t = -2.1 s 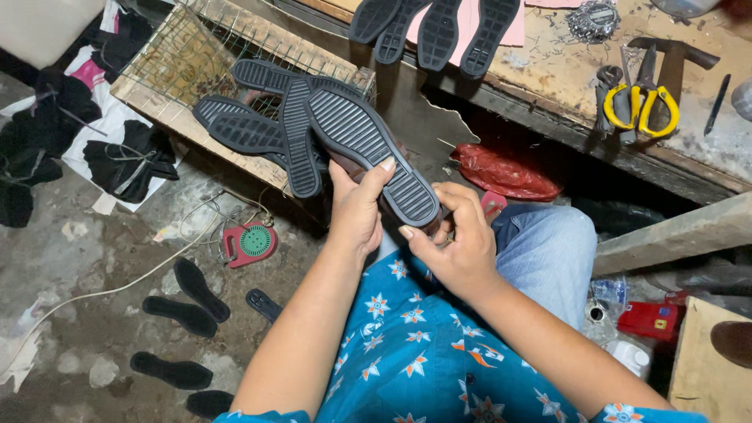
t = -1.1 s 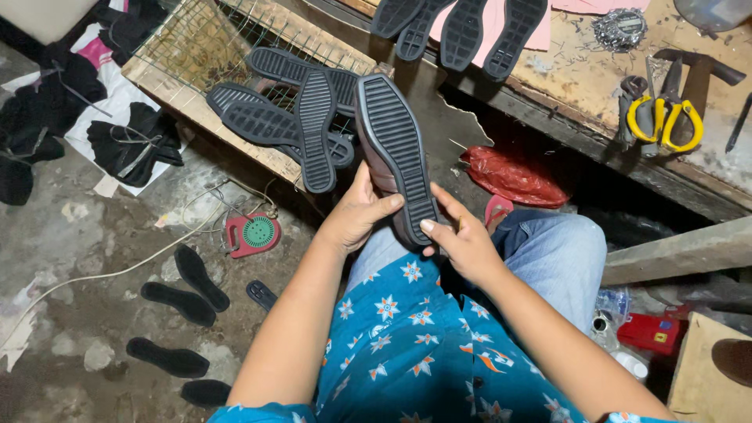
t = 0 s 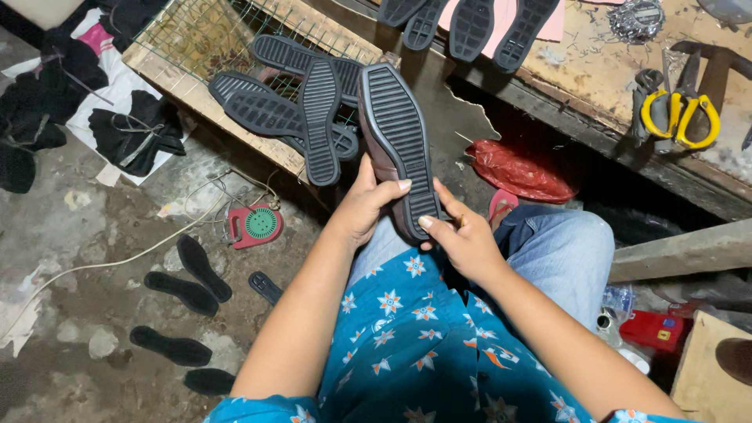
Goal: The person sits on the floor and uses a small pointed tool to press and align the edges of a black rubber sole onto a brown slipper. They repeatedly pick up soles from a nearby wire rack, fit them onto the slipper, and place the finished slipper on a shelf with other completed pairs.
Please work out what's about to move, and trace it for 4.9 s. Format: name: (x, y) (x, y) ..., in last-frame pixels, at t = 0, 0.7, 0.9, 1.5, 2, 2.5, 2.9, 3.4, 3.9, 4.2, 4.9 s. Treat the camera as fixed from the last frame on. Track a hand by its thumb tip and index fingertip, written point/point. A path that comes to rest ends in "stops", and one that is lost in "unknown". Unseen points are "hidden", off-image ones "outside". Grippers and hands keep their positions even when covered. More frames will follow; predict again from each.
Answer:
brown slipper with black ribbed sole: (399, 150) (405, 162) (433, 169) (435, 169) (379, 126) (380, 124) (375, 134) (381, 135) (392, 148) (391, 148) (386, 147)
thin yellowish pointed tool: (462, 220) (491, 177) (513, 158) (514, 159) hidden hidden hidden hidden (484, 221) (479, 223) (474, 228)
left hand: (412, 183)/(397, 140) (427, 214)/(404, 152) (443, 227)/(413, 147) (443, 224)/(414, 148) (424, 152)/(385, 137) (428, 152)/(391, 137) (413, 155)/(400, 127) (415, 183)/(407, 131) (431, 210)/(418, 147) stops
right hand: (417, 214)/(424, 167) (446, 166)/(449, 144) (458, 143)/(463, 122) (462, 145)/(468, 123) (432, 223)/(454, 170) (437, 224)/(453, 170) (434, 229)/(463, 177) (495, 237)/(481, 204) (481, 236)/(485, 211) (468, 235)/(471, 210) (468, 239)/(468, 221)

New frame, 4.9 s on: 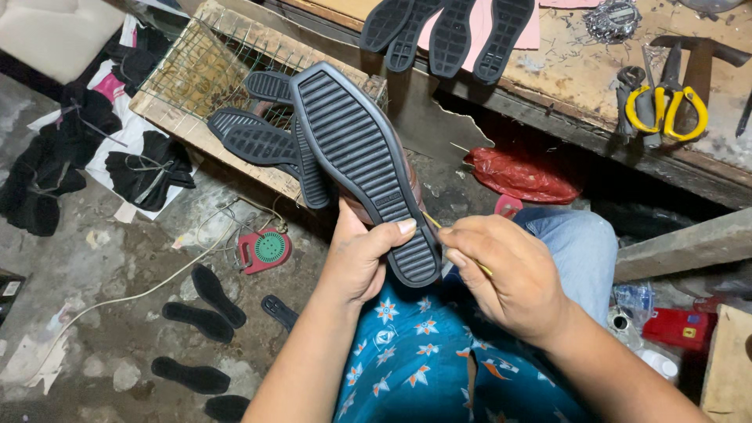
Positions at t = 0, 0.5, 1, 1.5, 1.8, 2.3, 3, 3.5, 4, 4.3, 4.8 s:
brown slipper with black ribbed sole: (367, 170) (373, 156) (381, 160) (379, 160) (378, 157) (365, 149) (364, 151) (367, 151) (366, 154) (368, 162) (381, 156)
thin yellowish pointed tool: (456, 242) (473, 217) (474, 205) (468, 213) (456, 224) (444, 230) (444, 227) (436, 230) (418, 215) (447, 220) (444, 223)
left hand: (412, 227)/(394, 169) (405, 188)/(394, 162) (407, 176)/(411, 164) (406, 174)/(408, 165) (408, 173)/(384, 161) (406, 172)/(363, 159) (405, 174)/(360, 163) (408, 176)/(359, 163) (414, 181)/(359, 169) (411, 184)/(368, 172) (430, 199)/(366, 168)
right hand: (452, 253)/(449, 235) (462, 222)/(461, 217) (462, 213)/(461, 212) (459, 222)/(457, 218) (451, 230)/(447, 225) (437, 239)/(437, 229) (437, 236)/(436, 225) (431, 238)/(431, 231) (411, 228)/(407, 212) (441, 225)/(435, 215) (442, 230)/(438, 216)

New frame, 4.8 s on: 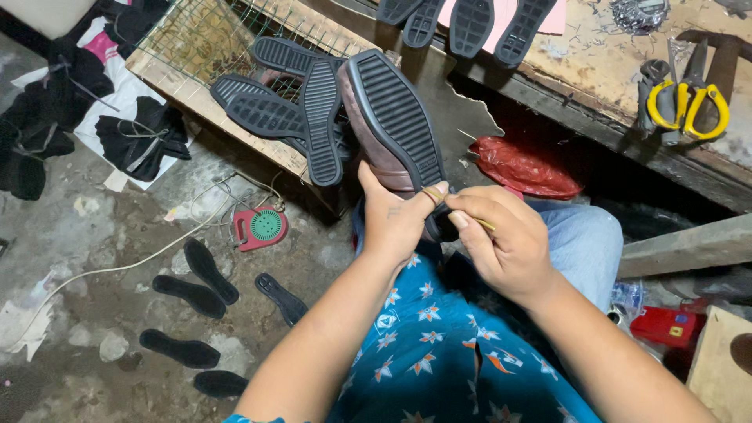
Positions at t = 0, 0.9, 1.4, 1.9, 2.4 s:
brown slipper with black ribbed sole: (394, 135) (394, 141) (418, 171) (412, 189) (411, 197)
thin yellowish pointed tool: (459, 209) (472, 202) (461, 168) (453, 193) (445, 219)
left hand: (442, 184)/(377, 148) (432, 194)/(400, 144) (427, 228)/(407, 156) (422, 180)/(399, 143) (421, 181)/(396, 153)
right hand: (457, 216)/(454, 201) (445, 221)/(452, 177) (434, 179)/(431, 137) (428, 214)/(445, 152) (426, 230)/(452, 163)

